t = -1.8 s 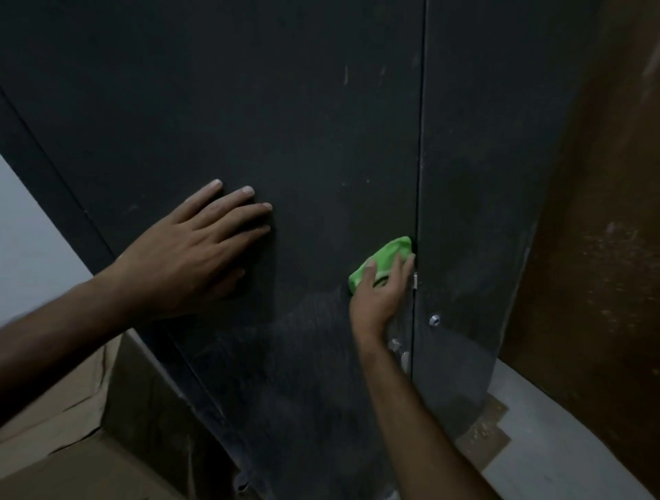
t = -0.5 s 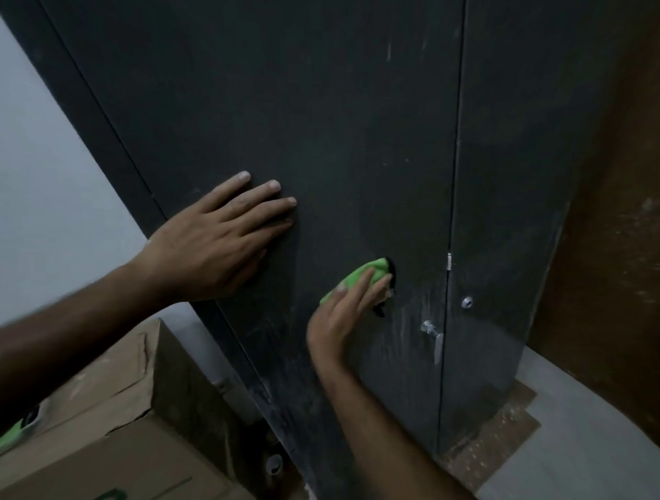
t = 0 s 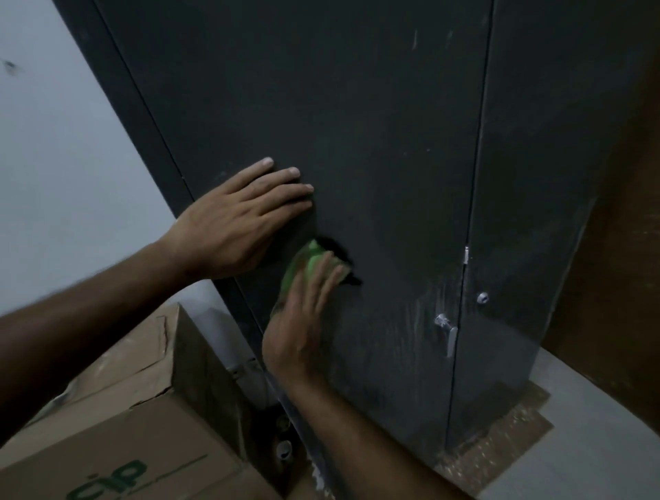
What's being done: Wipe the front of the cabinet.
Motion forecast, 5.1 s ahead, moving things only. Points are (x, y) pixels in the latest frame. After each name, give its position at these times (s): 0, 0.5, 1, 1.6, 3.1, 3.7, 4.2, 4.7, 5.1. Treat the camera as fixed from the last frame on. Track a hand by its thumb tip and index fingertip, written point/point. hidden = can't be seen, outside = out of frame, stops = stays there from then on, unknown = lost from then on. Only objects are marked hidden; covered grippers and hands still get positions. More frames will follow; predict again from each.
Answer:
green and grey cleaning cloth: (312, 266) (286, 341) (308, 299) (299, 288) (312, 363) (335, 346) (380, 309) (445, 263) (432, 267)
left hand: (282, 230)/(305, 197) (279, 212)/(299, 174) (279, 209)/(283, 166) (266, 204)/(271, 165) (316, 361)/(312, 345) (322, 365)/(295, 326) (344, 347)/(325, 315) (342, 342)/(322, 315) (341, 338)/(322, 316)
right hand: (287, 297)/(302, 257) (301, 364)/(271, 369) (338, 309)/(299, 310) (307, 309)/(278, 307) (315, 375)/(292, 371) (352, 345)/(335, 341) (394, 315)/(385, 304) (446, 276)/(449, 257) (440, 277)/(438, 262)

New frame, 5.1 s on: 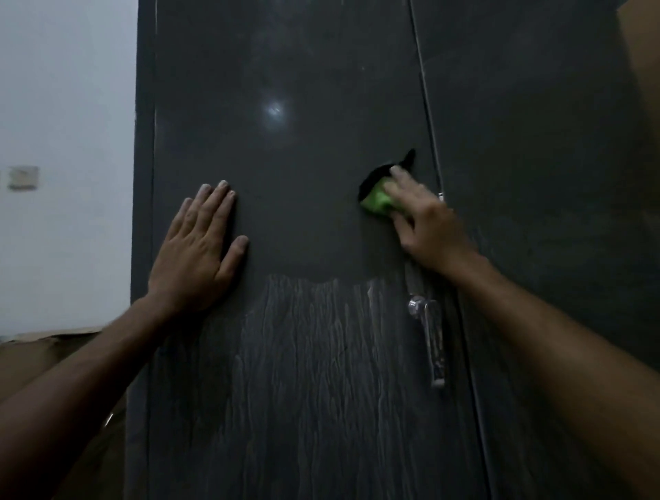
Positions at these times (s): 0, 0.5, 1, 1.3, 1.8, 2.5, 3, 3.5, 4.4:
green and grey cleaning cloth: (384, 191) (423, 204) (454, 249) (458, 253) (549, 208) (611, 211) (636, 206) (589, 203) (659, 231)
left hand: (242, 236)/(226, 190) (242, 237)/(224, 191) (246, 238)/(230, 194) (327, 257)/(328, 219) (413, 246)/(407, 204) stops
right hand: (400, 216)/(389, 184) (434, 235)/(422, 203) (484, 269)/(457, 246) (484, 272)/(453, 252) (558, 227)/(548, 206) (612, 225)/(609, 219) (626, 220)/(628, 223) (587, 223)/(591, 208) (652, 251)/(655, 240)

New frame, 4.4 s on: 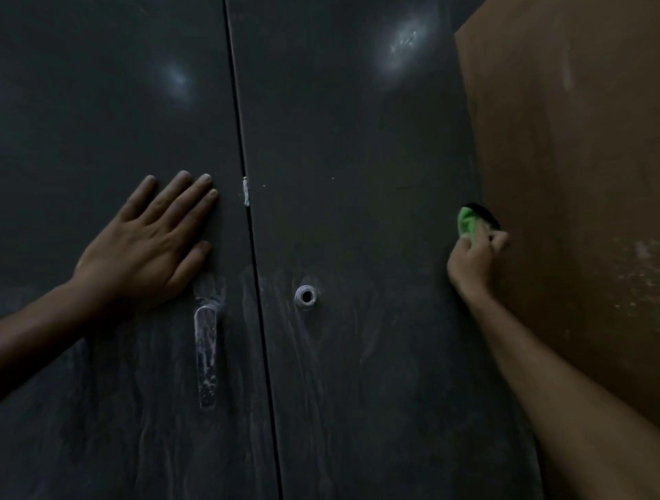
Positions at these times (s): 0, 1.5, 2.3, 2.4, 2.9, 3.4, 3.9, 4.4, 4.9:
green and grey cleaning cloth: (473, 223) (460, 294) (401, 279) (421, 287) (432, 275) (374, 234) (322, 273) (307, 237) (347, 278)
left hand: (205, 242)/(205, 187) (206, 242)/(206, 185) (206, 243)/(205, 186) (206, 244)/(204, 187) (207, 244)/(207, 186) (208, 244)/(207, 187) (203, 246)/(206, 191) (189, 266)/(207, 224) (182, 276)/(199, 227)
right hand: (466, 241)/(472, 231) (456, 294)/(448, 282) (391, 282)/(413, 264) (413, 291)/(434, 275) (428, 266)/(452, 268) (359, 226)/(392, 221) (301, 278)/(334, 253) (288, 240)/(319, 218) (338, 281)/(361, 260)

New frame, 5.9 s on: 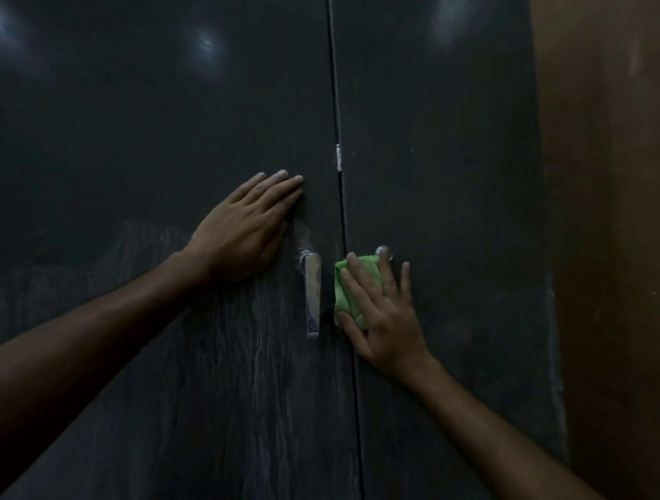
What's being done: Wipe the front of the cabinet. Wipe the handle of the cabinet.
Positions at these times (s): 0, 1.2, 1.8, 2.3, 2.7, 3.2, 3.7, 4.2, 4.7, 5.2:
green and grey cleaning cloth: (359, 289) (328, 214) (311, 275) (316, 291) (319, 295) (340, 256) (303, 289) (323, 294) (318, 319) (321, 354)
left hand: (284, 222)/(296, 184) (238, 221)/(245, 180) (241, 228)/(248, 186) (242, 229)/(247, 186) (241, 228)/(246, 185) (243, 230)/(248, 185) (240, 233)/(248, 190) (329, 328)/(309, 315) (309, 285)/(307, 285) (314, 322)/(315, 328)
right hand: (341, 310)/(347, 267) (332, 217)/(331, 197) (299, 261)/(311, 273) (313, 263)/(312, 302) (320, 264)/(315, 298) (336, 233)/(334, 255) (278, 312)/(305, 309) (351, 250)/(340, 271) (318, 282)/(311, 283) (316, 316)/(313, 316)

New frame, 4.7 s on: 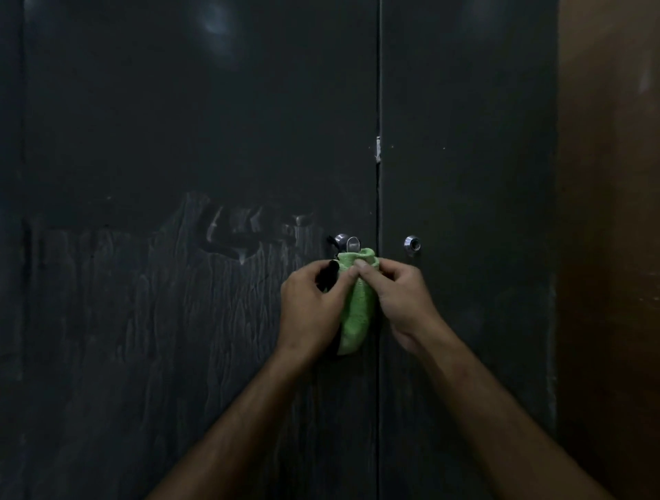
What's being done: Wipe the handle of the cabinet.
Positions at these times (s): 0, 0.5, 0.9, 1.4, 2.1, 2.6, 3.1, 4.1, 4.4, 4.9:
green and grey cleaning cloth: (356, 297) (356, 330) (339, 336) (281, 381) (279, 412) (221, 465) (298, 449) (311, 283) (299, 260) (289, 247)
left hand: (352, 265)/(347, 265) (353, 300)/(351, 305) (335, 289)/(331, 292) (270, 339)/(269, 332) (254, 372)/(241, 372) (258, 358)/(263, 341) (244, 376)/(194, 411) (282, 245)/(265, 239) (313, 265)/(295, 222) (313, 261)/(320, 223)
right hand: (357, 263)/(349, 264) (352, 294)/(349, 295) (348, 284)/(361, 299) (308, 340)/(313, 322) (305, 373)/(296, 368) (262, 436)/(255, 442) (288, 352)/(277, 363) (321, 241)/(323, 229) (309, 228)/(325, 218) (350, 238)/(345, 232)

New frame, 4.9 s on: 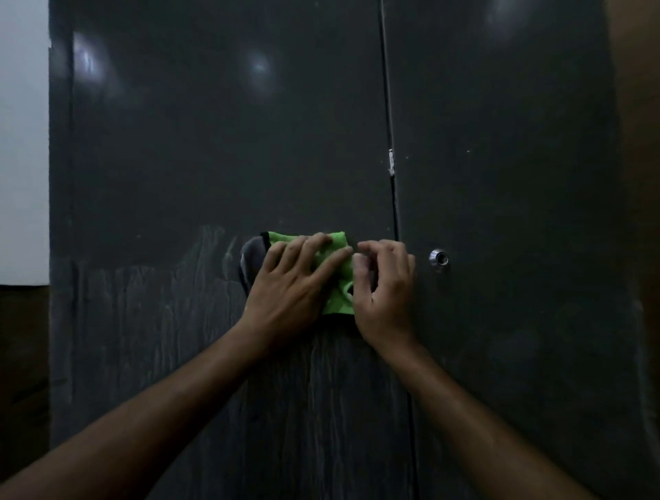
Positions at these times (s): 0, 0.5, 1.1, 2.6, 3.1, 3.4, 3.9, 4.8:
green and grey cleaning cloth: (304, 270) (300, 258) (209, 263) (146, 332) (163, 358) (159, 359) (162, 414) (301, 353)
left hand: (329, 283)/(334, 243) (322, 276)/(336, 235) (237, 275)/(254, 247) (170, 355)/(190, 313) (196, 375)/(212, 336) (198, 373)/(206, 331) (193, 432)/(213, 386) (321, 381)/(335, 345)
right hand: (362, 258)/(360, 251) (360, 258)/(354, 256) (359, 260)/(358, 252) (351, 262)/(359, 259) (354, 261)/(358, 258) (357, 265)/(358, 261) (354, 265)/(360, 256) (418, 304)/(427, 270)

